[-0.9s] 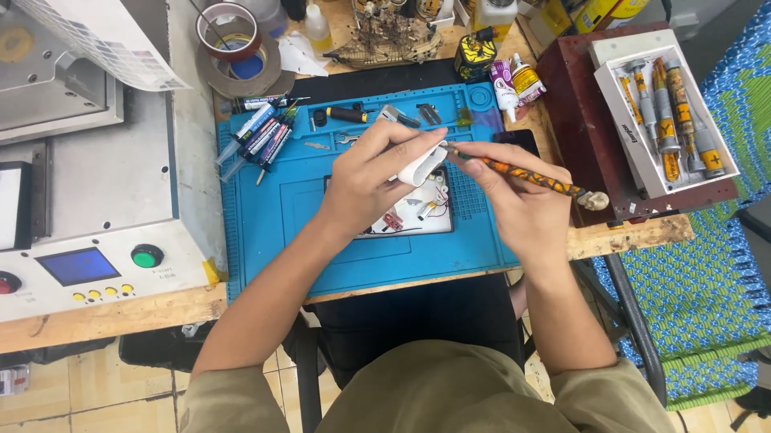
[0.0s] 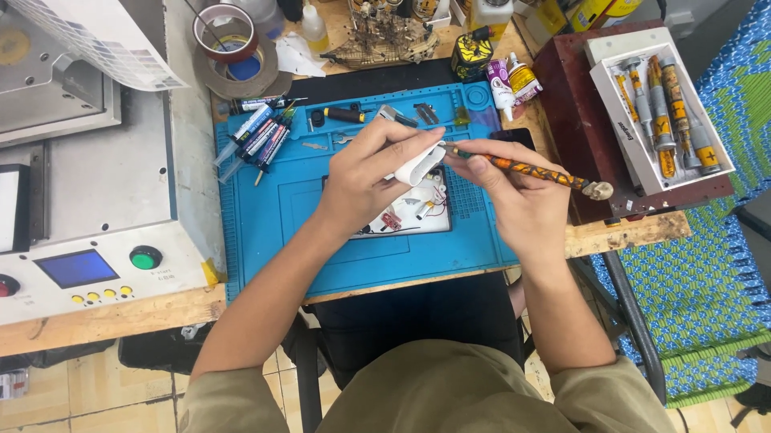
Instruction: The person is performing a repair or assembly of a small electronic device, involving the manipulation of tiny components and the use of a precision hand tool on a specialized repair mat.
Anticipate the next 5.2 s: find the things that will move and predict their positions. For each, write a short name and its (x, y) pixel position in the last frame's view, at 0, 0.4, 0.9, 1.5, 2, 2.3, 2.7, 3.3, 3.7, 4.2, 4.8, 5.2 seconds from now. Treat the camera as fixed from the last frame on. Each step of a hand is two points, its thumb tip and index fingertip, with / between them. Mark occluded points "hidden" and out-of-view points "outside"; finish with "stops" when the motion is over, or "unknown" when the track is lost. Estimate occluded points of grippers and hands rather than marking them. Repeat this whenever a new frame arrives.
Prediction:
white plastic earbud case shell: (420, 165) (421, 162) (420, 161) (417, 160) (414, 157) (416, 161) (414, 158) (414, 159) (416, 164) (413, 153) stops
orange and black patterned precision knife: (530, 171) (533, 171) (525, 168) (526, 160) (543, 177) (518, 169) (516, 174) (527, 174) (522, 161) (534, 182) (520, 185) (514, 172)
left hand: (429, 162)/(440, 135) (430, 161)/(440, 131) (428, 162)/(441, 132) (427, 158)/(440, 132) (425, 153)/(434, 126) (426, 155)/(437, 129) (423, 154)/(432, 127) (420, 152)/(431, 127) (420, 156)/(433, 135) (427, 149)/(431, 122) (420, 146)/(425, 119) (420, 150)/(427, 119)
right hand: (468, 153)/(458, 145) (470, 152)/(460, 147) (461, 149)/(452, 143) (464, 148)/(453, 139) (472, 160)/(467, 152) (453, 150)/(452, 142) (456, 154)/(454, 145) (461, 153)/(459, 149) (455, 147)/(452, 145) (477, 155)/(467, 148) (456, 151)/(458, 148) (445, 144)/(444, 142)

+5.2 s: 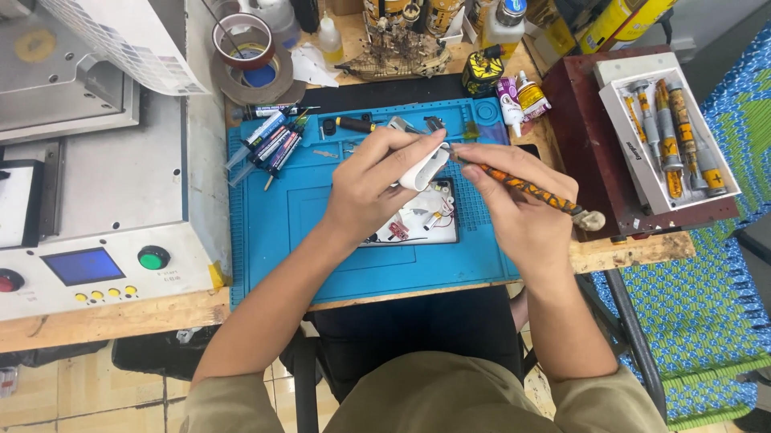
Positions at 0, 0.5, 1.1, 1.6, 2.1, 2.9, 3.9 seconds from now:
orange and black patterned precision knife: (528, 188) (529, 175) (546, 184) (531, 202) (542, 172) outside hidden
left hand: (434, 163)/(444, 133) (440, 165)/(448, 133) (442, 170)/(452, 141) (442, 169)/(452, 144) (439, 169)/(450, 144) (435, 174)/(448, 146) (432, 179)/(439, 154)
right hand: (461, 157)/(460, 155) (466, 158)/(458, 147) (483, 161)/(472, 158) (467, 169)/(465, 168) (475, 158)/(466, 153) (483, 424)/(461, 377) (663, 146)/(704, 176)

